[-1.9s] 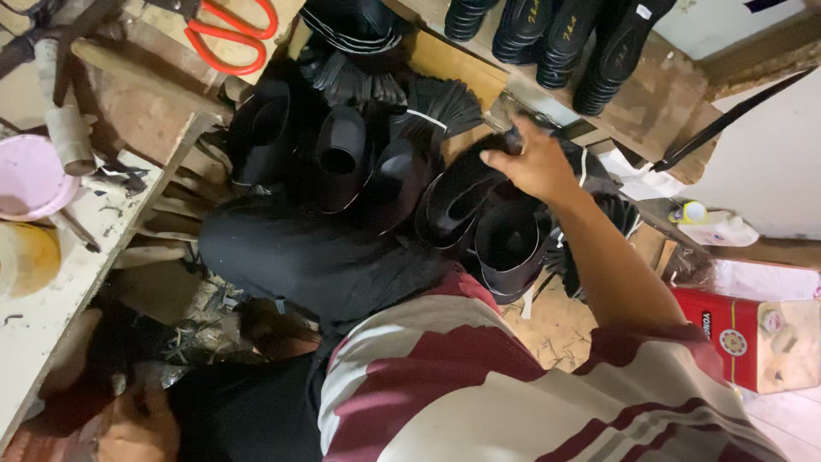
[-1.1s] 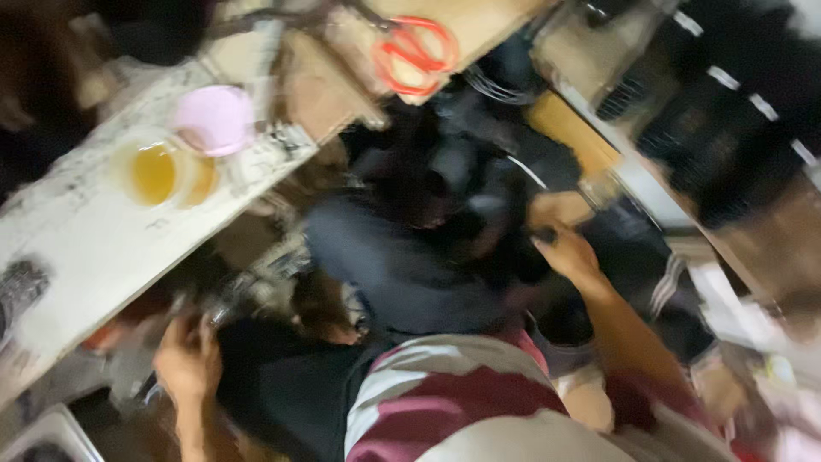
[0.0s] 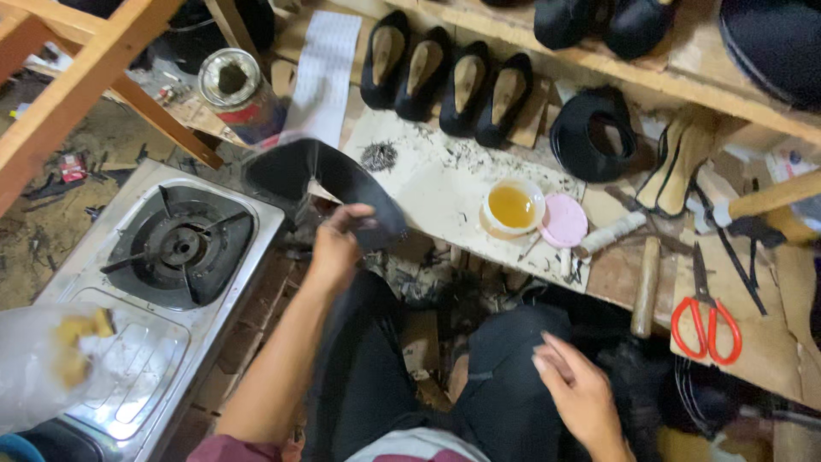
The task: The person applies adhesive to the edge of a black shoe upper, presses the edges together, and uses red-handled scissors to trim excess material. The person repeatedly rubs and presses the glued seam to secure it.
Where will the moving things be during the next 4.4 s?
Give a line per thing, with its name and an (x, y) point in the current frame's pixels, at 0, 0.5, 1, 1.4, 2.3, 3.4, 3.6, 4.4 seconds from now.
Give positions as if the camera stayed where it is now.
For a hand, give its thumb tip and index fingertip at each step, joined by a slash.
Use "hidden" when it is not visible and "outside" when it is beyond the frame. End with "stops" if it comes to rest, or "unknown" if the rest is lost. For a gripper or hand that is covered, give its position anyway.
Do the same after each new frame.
black shoe upper: (327, 186) (394, 293) (381, 340) (356, 316) (376, 279) (293, 210) (303, 206) (373, 168)
red-handled scissors: (704, 312) (704, 312) (704, 312) (704, 312) (704, 312) (704, 312) (704, 312) (672, 346)
left hand: (372, 220)/(371, 214) (432, 297)/(433, 288) (436, 295)/(426, 292) (423, 282)/(398, 292) (398, 265)/(390, 234) (292, 238)/(271, 204) (298, 224)/(274, 190) (341, 159)/(334, 117)
right hand: (542, 367)/(547, 341) (469, 288)/(474, 259) (458, 290)/(462, 262) (439, 274)/(443, 243) (440, 273)/(447, 239) (580, 327)/(603, 305) (688, 345)/(722, 319) (667, 359)/(701, 309)

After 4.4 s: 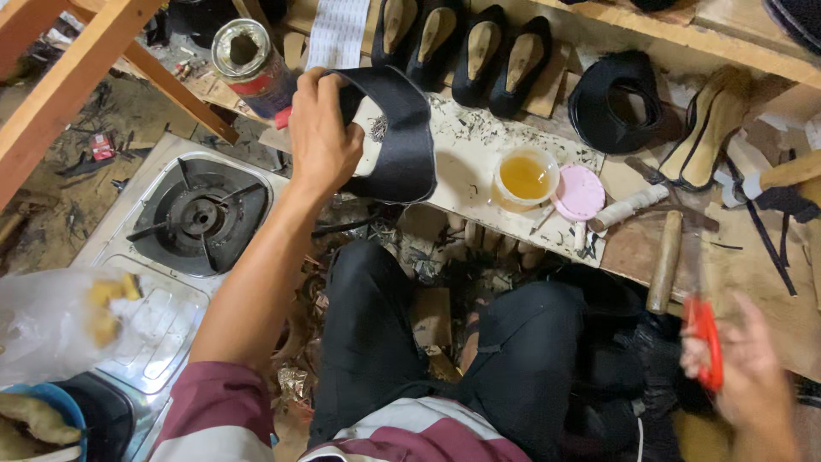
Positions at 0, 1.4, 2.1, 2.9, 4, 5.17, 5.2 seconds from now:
black shoe upper: (382, 133) (469, 169) (455, 152) (450, 161) (381, 170) (315, 252) (319, 254)
red-handled scissors: (700, 327) (527, 330) (543, 333) (513, 336) (454, 349) (707, 274) (706, 269)
left hand: (350, 124)/(341, 79) (401, 129)/(416, 74) (379, 104)/(394, 49) (382, 111)/(399, 59) (358, 131)/(334, 106) (361, 230)/(354, 195) (362, 232)/(356, 198)
right hand: (693, 341)/(736, 289) (536, 369)/(529, 256) (553, 382)/(552, 258) (529, 353)/(513, 276) (437, 372)/(480, 282) (695, 273)/(740, 256) (690, 270)/(733, 251)

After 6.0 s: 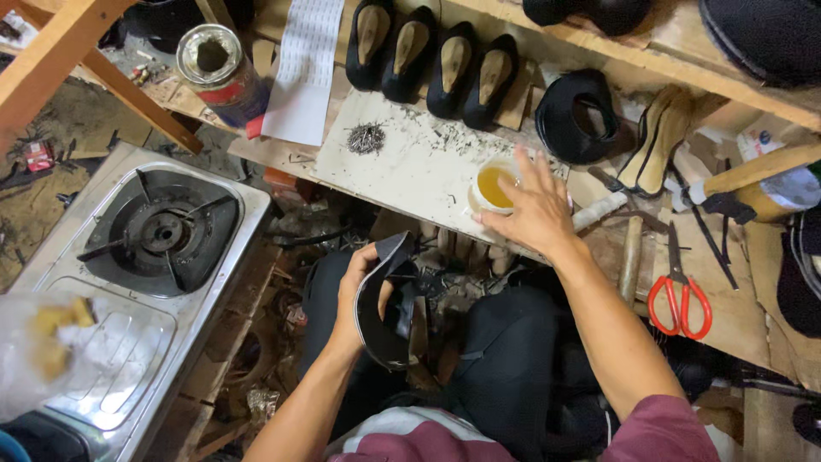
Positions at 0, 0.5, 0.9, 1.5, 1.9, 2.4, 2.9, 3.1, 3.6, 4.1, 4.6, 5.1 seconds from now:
black shoe upper: (384, 302) (387, 271) (403, 267) (407, 254) (392, 263) (385, 251) (415, 253) (413, 253) (378, 268) (377, 279) (420, 287) (423, 271)
left hand: (389, 278)/(388, 247) (402, 268)/(403, 238) (417, 269)/(418, 240) (415, 273)/(418, 244) (399, 266)/(396, 235) (410, 268)/(419, 239) (417, 267)/(423, 241) (416, 266)/(422, 235) (396, 254)/(403, 215) (407, 255)/(418, 218) (430, 275)/(435, 236) (429, 265)/(434, 224)
right hand: (482, 221)/(502, 186) (464, 267)/(460, 242) (468, 270)/(437, 251) (472, 286)/(435, 268) (482, 220)/(492, 184) (461, 290)/(446, 264) (472, 284)/(438, 263) (470, 286)/(439, 261) (491, 219)/(497, 191) (477, 257)/(473, 243) (451, 301)/(434, 289) (453, 295)/(435, 283)

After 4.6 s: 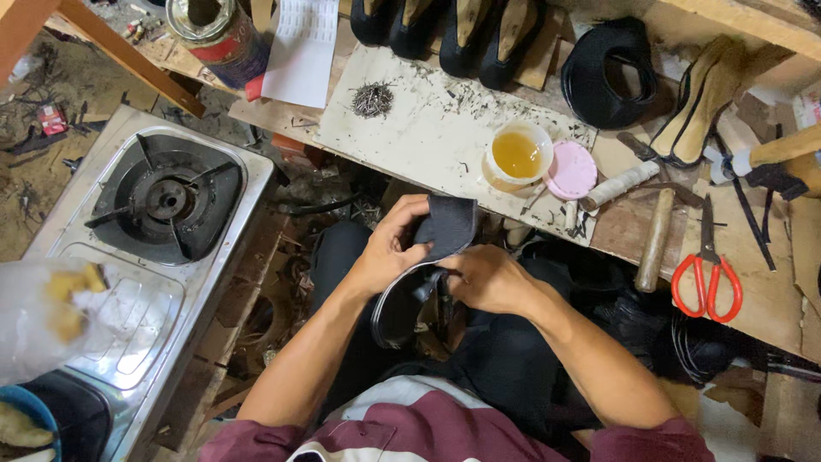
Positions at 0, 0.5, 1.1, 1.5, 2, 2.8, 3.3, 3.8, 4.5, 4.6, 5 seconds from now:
black shoe upper: (423, 263) (426, 247) (436, 245) (426, 247) (411, 240) (417, 289) (404, 286) (345, 235) (401, 257) (413, 266) (393, 255)
left hand: (433, 251)/(440, 210) (433, 241)/(438, 197) (409, 242)/(436, 203) (406, 239)/(432, 198) (408, 237)/(409, 187) (390, 236)/(366, 227) (387, 246)/(394, 236) (374, 236)/(380, 228) (413, 224)/(428, 217) (414, 222)/(430, 221) (414, 220)/(437, 229)
right hand: (456, 278)/(438, 265) (458, 273)/(439, 259) (451, 274)/(442, 261) (457, 271)/(426, 249) (466, 261)/(450, 238) (417, 252)/(426, 206) (460, 226)/(473, 182) (509, 171)/(533, 165) (459, 229)/(433, 209) (461, 231)/(437, 211) (463, 251)/(437, 236)

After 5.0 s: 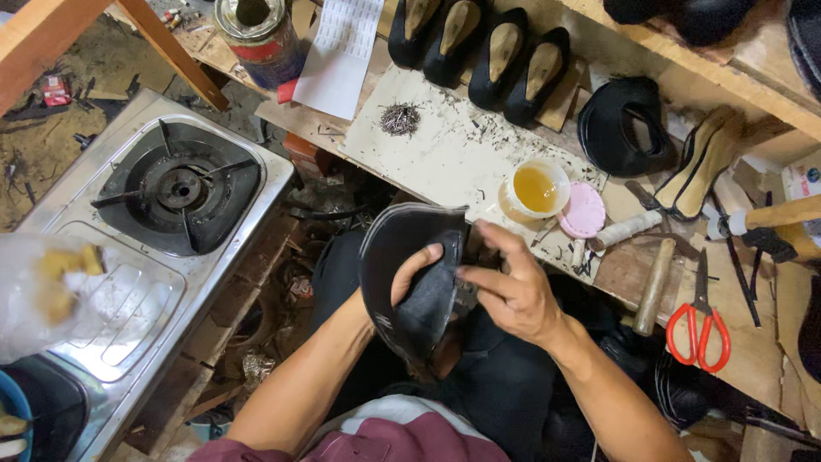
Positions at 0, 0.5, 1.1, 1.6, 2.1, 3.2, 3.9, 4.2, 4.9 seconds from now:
black shoe upper: (410, 280) (386, 244) (374, 280) (388, 297) (363, 288) (414, 296) (407, 281) stops
left hand: (436, 248)/(456, 259) (416, 257)/(420, 245) (432, 246)/(439, 238) (428, 237)/(437, 228) (391, 215)/(388, 223) (435, 230)/(430, 222) (429, 235)/(433, 244) (435, 235)/(436, 244) (418, 232)/(430, 229)
right hand: (482, 284)/(461, 268) (530, 229)/(537, 207) (468, 279)/(454, 249) (477, 284)/(456, 263) (518, 220)/(537, 188) (483, 273)/(460, 251) (530, 219)/(544, 211) (483, 271)/(467, 244) (476, 279)/(463, 255)

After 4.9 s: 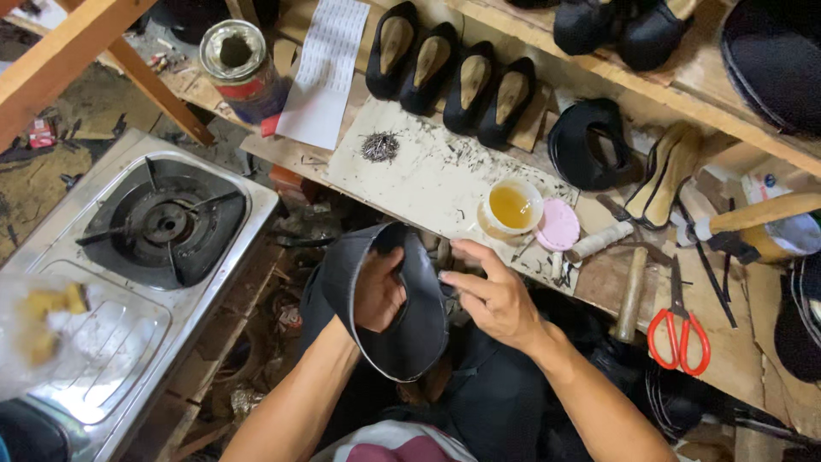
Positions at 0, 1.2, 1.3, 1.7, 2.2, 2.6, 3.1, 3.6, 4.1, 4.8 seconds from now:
black shoe upper: (387, 299) (390, 306) (392, 310) (374, 299) (379, 299) (362, 289) (374, 290) (363, 295) (358, 310) (360, 306)
left hand: (398, 250)/(410, 247) (430, 287)/(442, 290) (433, 287)/(443, 292) (419, 271)/(427, 288) (421, 305)/(401, 326) (408, 289)/(395, 315) (420, 291)/(420, 313) (413, 272)/(423, 294) (411, 284)/(419, 301) (410, 278)/(422, 284)
right hand: (456, 292)/(441, 269) (469, 306)/(452, 285) (472, 302)/(453, 283) (460, 311)/(441, 305) (480, 257)/(488, 230) (502, 243)/(513, 236) (468, 311)/(446, 293) (463, 312)/(462, 287) (502, 242)/(513, 229) (469, 309)/(452, 296)

